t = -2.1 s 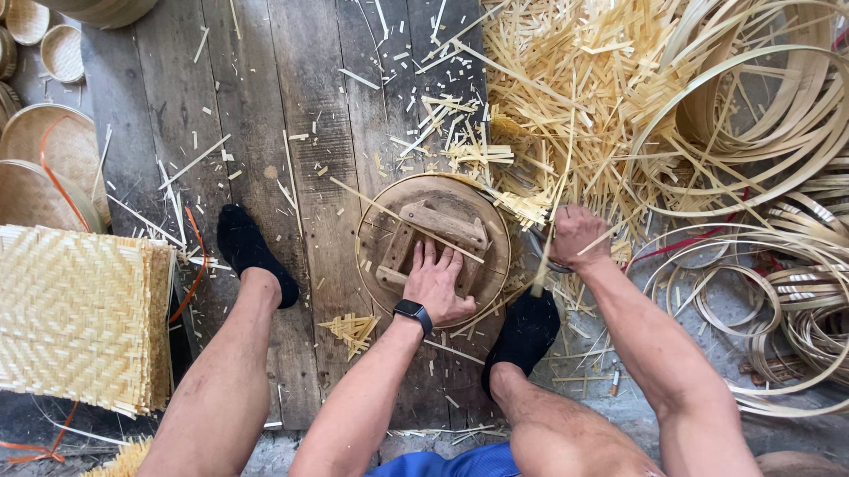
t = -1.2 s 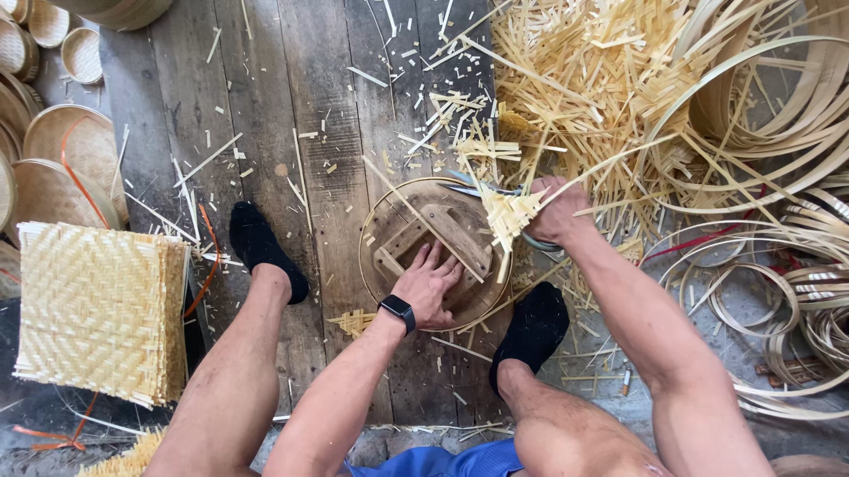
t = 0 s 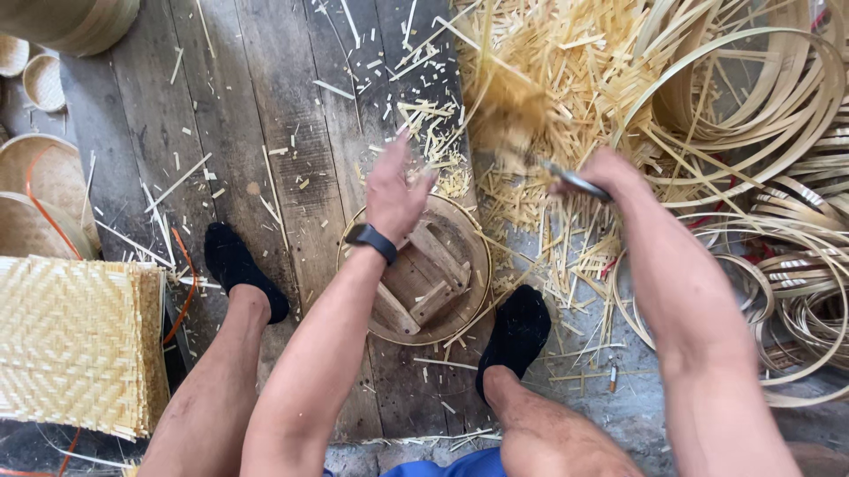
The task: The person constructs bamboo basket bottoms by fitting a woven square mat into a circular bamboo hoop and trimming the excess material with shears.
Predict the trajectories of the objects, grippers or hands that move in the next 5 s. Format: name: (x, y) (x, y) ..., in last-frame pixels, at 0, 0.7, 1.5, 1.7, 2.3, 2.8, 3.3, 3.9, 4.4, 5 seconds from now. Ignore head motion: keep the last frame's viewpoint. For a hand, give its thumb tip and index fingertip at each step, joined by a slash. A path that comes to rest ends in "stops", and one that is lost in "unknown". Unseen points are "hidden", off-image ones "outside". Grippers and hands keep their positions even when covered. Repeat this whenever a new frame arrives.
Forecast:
round wooden mold: (418, 272) (421, 268) (417, 258) (417, 264) (418, 266) (417, 231) (414, 230) (418, 263) (489, 296) (497, 294)
metal shears: (570, 179) (535, 208) (544, 233) stops
round woven bamboo tray: (417, 272) (416, 268) (417, 258) (417, 264) (418, 266) (417, 231) (415, 230) (400, 225) (337, 225) (289, 56)
left hand: (427, 173)/(405, 150) (451, 189)/(440, 186) (380, 192)/(374, 201) (357, 225)/(355, 225) (352, 284)/(352, 289) (392, 293)/(387, 297) (393, 292)/(381, 291) (383, 278)/(354, 249) (274, 272)/(290, 257) (325, 173)/(331, 160)
right hand: (551, 191)/(586, 199) (520, 247)/(533, 232) (488, 260)/(495, 262) (486, 266)/(494, 266) (487, 269)/(496, 269) (489, 263)/(492, 258) (486, 259)/(496, 254) (417, 253)/(409, 233) (564, 282)/(524, 260) (584, 282)/(544, 253)

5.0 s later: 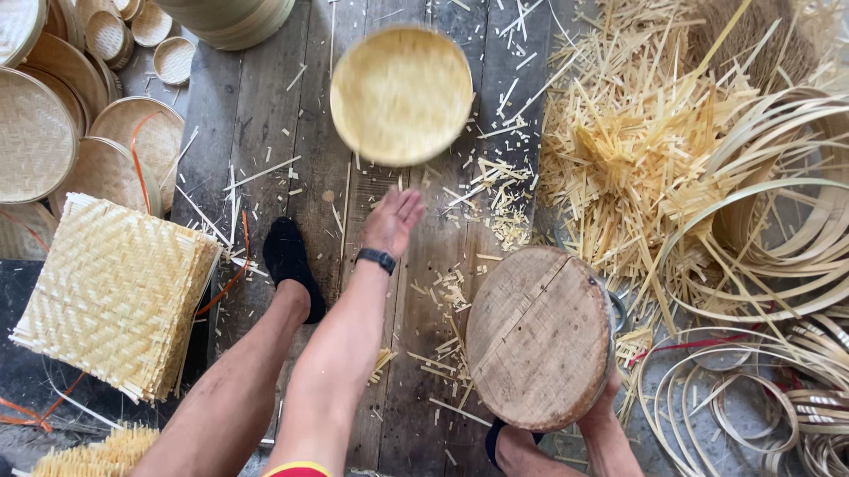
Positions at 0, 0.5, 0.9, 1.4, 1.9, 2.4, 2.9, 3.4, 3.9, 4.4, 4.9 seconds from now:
round wooden mold: (540, 337) (479, 290) (455, 293) (452, 286) (445, 281) (446, 265) (446, 265) (446, 265) (446, 265) hidden hidden
round woven bamboo tray: (401, 95) (399, 16) stops
square woven bamboo mat: (113, 291) (113, 291) (115, 280) (114, 291) (135, 275) (240, 169) (475, 273) (471, 269) (521, 288) (473, 265) (465, 266)
left hand: (399, 195)/(404, 187) (244, 297)/(231, 270) (194, 329)/(136, 319) (162, 329)/(147, 327) (199, 289)/(199, 298) (196, 283)/(197, 287) (436, 343)/(432, 322) (395, 271)/(383, 269) (486, 341)/(487, 337) (399, 269)/(386, 258) (407, 270)/(391, 262)
right hand: (615, 352)/(576, 318) (563, 307)/(531, 292) (518, 327)/(506, 321) (504, 333)/(489, 356) (496, 331)/(484, 351) (546, 312)/(533, 314) (540, 305)/(541, 297) (509, 303)/(539, 272) (469, 315)/(480, 275) (463, 314)/(472, 273) (625, 270)/(636, 267)

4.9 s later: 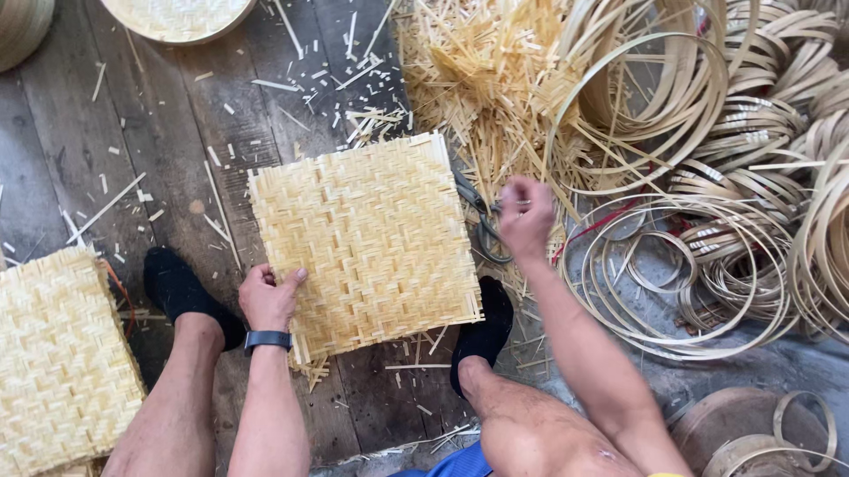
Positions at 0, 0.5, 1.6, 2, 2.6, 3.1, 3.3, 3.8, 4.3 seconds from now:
thin bamboo hoop: (634, 117) (666, 99) (453, 407) (458, 438) (356, 300) (382, 326) (325, 253) (330, 265) (357, 258)
left hand: (301, 272)/(281, 271) (297, 272)/(267, 266) (265, 290)/(337, 289) (288, 252)/(345, 315) (196, 273)/(250, 272) (231, 264)/(248, 301) (185, 275)/(222, 291) (197, 260)/(227, 272) (273, 263)/(264, 250)
right hand: (499, 195)/(507, 188) (582, 159)/(582, 161) (384, 267)/(448, 229) (348, 285)/(402, 278) (494, 152)/(471, 181) (489, 176)/(479, 208) (498, 173)/(460, 198) (461, 191)/(445, 195) (448, 224)/(447, 204)

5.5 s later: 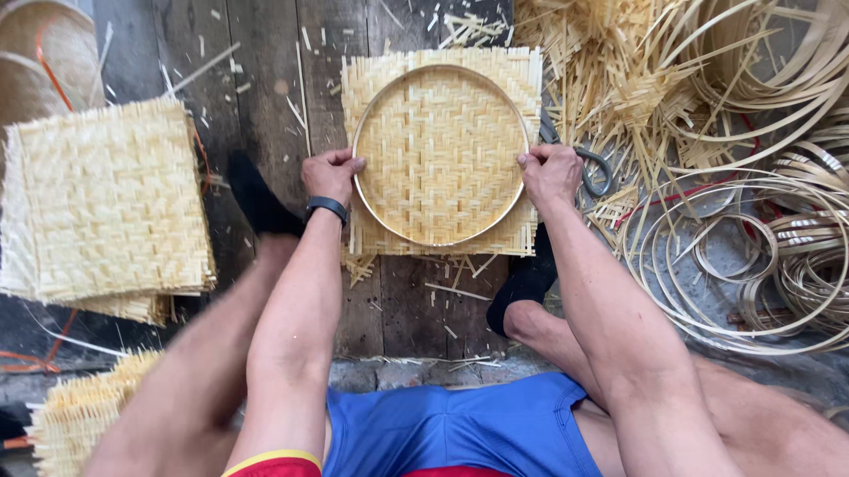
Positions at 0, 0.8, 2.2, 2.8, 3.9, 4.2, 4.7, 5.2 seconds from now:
square woven bamboo mat: (442, 152) (442, 152) (435, 123) (441, 145) (438, 156) (434, 157) (436, 161) (426, 159)
thin bamboo hoop: (439, 155) (441, 150) (439, 138) (441, 151) (439, 160) (434, 162) (439, 165) (427, 162)
left hand: (360, 161)/(350, 150) (363, 161)/(352, 156) (432, 50)/(428, 49) (446, 57)/(435, 73) (445, 59)/(436, 82) (441, 61)/(433, 88) (365, 98)/(367, 134) (346, 95)/(362, 120)
right hand: (523, 156)/(532, 152) (524, 153)/(534, 147) (398, 220)/(400, 176) (467, 68)/(467, 63) (479, 69)/(483, 94) (472, 64)/(477, 84) (372, 79)/(395, 94) (416, 57)/(425, 60)

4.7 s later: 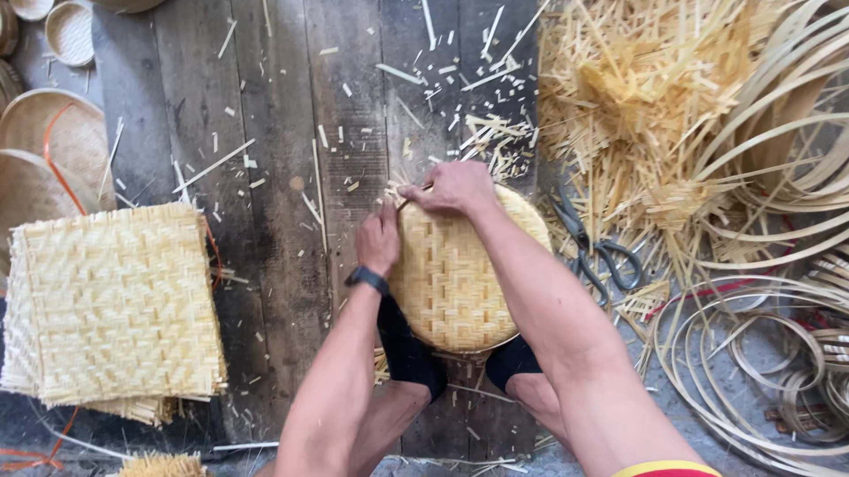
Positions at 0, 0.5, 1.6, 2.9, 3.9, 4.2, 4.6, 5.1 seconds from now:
round wooden mold: hidden hidden hidden (491, 316) (469, 300) (469, 301) (473, 299) (477, 298)
metal shears: (589, 249) (589, 249) (589, 249) (589, 249) (605, 313) (560, 269) (572, 280) (567, 267)
square woven bamboo mat: (464, 269) (455, 267) (470, 271) (494, 311) (473, 299) stops
thin bamboo hoop: (467, 270) (455, 269) (470, 274) (490, 319) (471, 303) (470, 302) (475, 300) (476, 299)
left hand: (389, 198)/(390, 227) (369, 195)/(385, 210) (358, 246)/(377, 243) (459, 310)/(447, 271) (519, 312)/(499, 264) (518, 313)/(499, 264) (513, 324)/(515, 273) (506, 335)/(525, 287)
right hand: (399, 192)/(421, 197) (448, 180)/(456, 175) (584, 249)/(559, 254) (505, 310)/(517, 265) (601, 340)/(624, 330) (564, 294)/(598, 272) (573, 293)/(601, 285) (570, 282)/(601, 276)

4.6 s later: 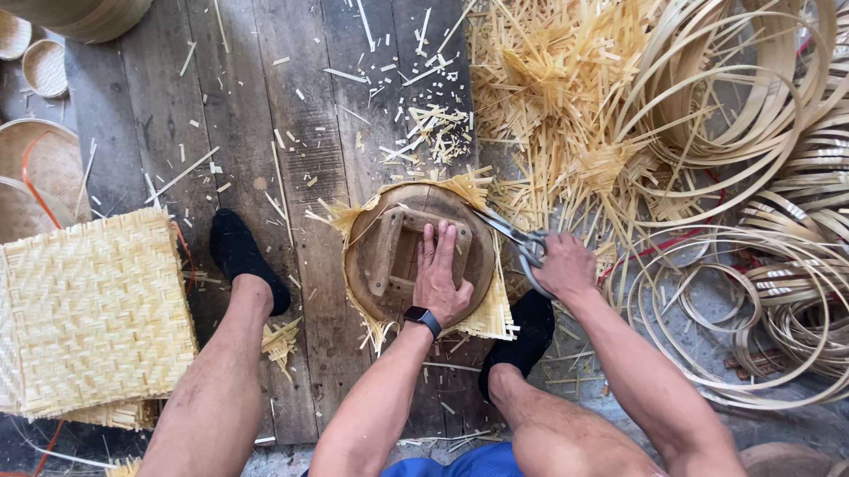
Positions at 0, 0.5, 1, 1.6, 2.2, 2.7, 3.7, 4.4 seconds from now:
metal shears: (520, 241) (516, 230) (515, 231) (507, 221) (510, 225) (513, 224) (498, 219) (517, 228)
left hand: (462, 280)/(450, 226) (456, 292)/(463, 239) (484, 254)/(422, 229) (481, 283)/(440, 230) (475, 292)/(441, 234) (461, 307)/(447, 244) (480, 254)/(412, 223) (463, 288)/(431, 227)
right hand: (519, 250)/(546, 241) (515, 240)/(546, 233) (518, 240)/(546, 219) (517, 240)/(546, 219) (531, 234)/(546, 232) (531, 228)/(547, 227) (514, 230)/(532, 215) (522, 236)/(546, 229)

